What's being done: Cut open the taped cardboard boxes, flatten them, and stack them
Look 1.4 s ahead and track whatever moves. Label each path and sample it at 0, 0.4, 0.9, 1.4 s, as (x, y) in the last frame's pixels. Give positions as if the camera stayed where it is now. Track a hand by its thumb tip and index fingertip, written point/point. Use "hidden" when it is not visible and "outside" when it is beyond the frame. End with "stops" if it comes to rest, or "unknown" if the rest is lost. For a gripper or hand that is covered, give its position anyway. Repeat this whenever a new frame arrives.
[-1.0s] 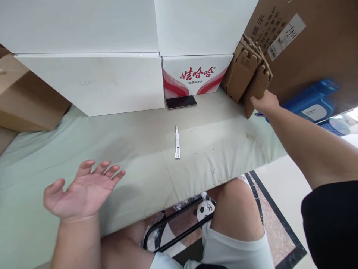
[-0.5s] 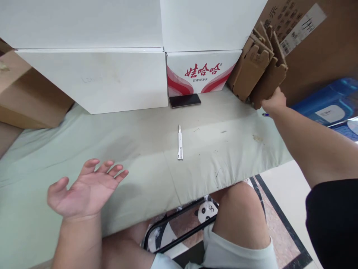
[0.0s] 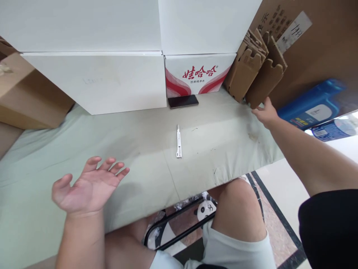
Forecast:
taped brown cardboard box: (32, 93) (32, 93) (32, 93) (42, 105)
left hand: (60, 174)/(92, 163) (35, 179)/(68, 163) outside outside
right hand: (252, 109)/(261, 94) (219, 145)/(213, 146) (50, 128)/(42, 128) (11, 120)/(15, 120)

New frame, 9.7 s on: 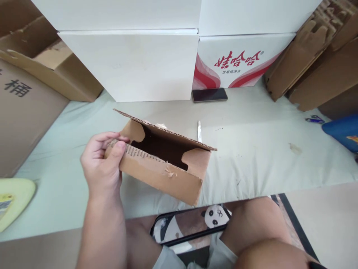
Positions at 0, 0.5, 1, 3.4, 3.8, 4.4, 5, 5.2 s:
taped brown cardboard box: (163, 161) (165, 160) (166, 160) (148, 124) (170, 123) (173, 131) (166, 141) (165, 142)

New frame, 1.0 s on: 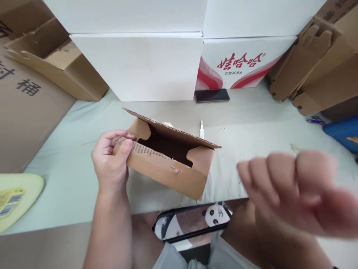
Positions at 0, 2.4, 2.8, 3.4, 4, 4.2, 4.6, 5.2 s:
taped brown cardboard box: (171, 157) (156, 122) (176, 121) (177, 129) (171, 139) (170, 140) (172, 139) (179, 146)
silver utility knife: (202, 131) (202, 131) (202, 131) (202, 131) (202, 131) (202, 138) (202, 144) (228, 115)

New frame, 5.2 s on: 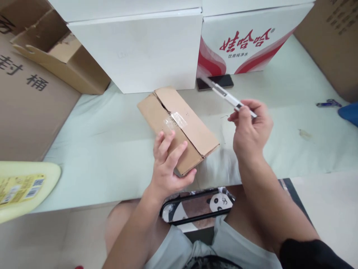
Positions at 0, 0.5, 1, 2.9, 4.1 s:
taped brown cardboard box: (179, 131) (182, 131) (178, 129) (146, 116) (172, 119)
silver utility knife: (229, 98) (212, 127) (202, 127) (222, 116) hidden
left hand: (193, 166)/(187, 144) (196, 166)/(192, 145) (195, 166)/(191, 145) (150, 144)/(137, 131) (155, 144)/(142, 135)
right hand: (241, 107)/(236, 106) (230, 131)/(220, 133) (213, 130)/(207, 134) (219, 121)/(215, 121) (202, 136)/(204, 130)

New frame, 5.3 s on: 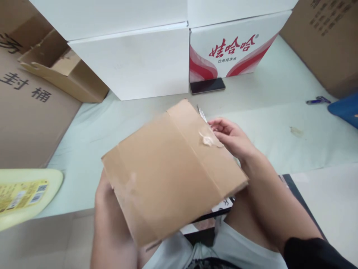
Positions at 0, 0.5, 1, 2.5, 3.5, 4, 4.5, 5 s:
taped brown cardboard box: (173, 173) (192, 192) (156, 136) (325, 44) (278, 35) stops
brown cardboard box with torn flap: (64, 69) (64, 69) (64, 69) (64, 69) (64, 69) (64, 69) (64, 69) (64, 79)
right hand: (209, 137)/(204, 129) (201, 163)/(210, 154) (233, 115)/(209, 124) (331, 86)/(330, 91) unknown

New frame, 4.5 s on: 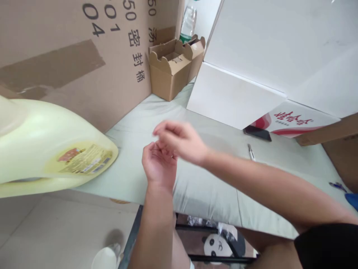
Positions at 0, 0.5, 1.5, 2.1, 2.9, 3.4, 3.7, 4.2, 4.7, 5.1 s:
brown cardboard box with torn flap: (169, 70) (167, 73) (151, 97) (151, 97) (167, 138) (148, 149) (194, 97) (195, 104) stops
open brown cardboard box: (196, 56) (196, 56) hidden hidden (181, 71) (232, 145) (243, 130) (240, 123) (243, 127) (264, 161)
left hand: (156, 140)/(158, 149) (149, 139)/(152, 145) (209, 155)/(212, 159) (208, 154)/(211, 159) (234, 172)/(233, 176) (252, 204)/(248, 211) (249, 202)/(247, 208) (240, 194)/(238, 199) (242, 175)/(238, 182) (265, 178)/(261, 161)
right hand: (150, 136)/(151, 141) (169, 79)/(167, 67) unknown

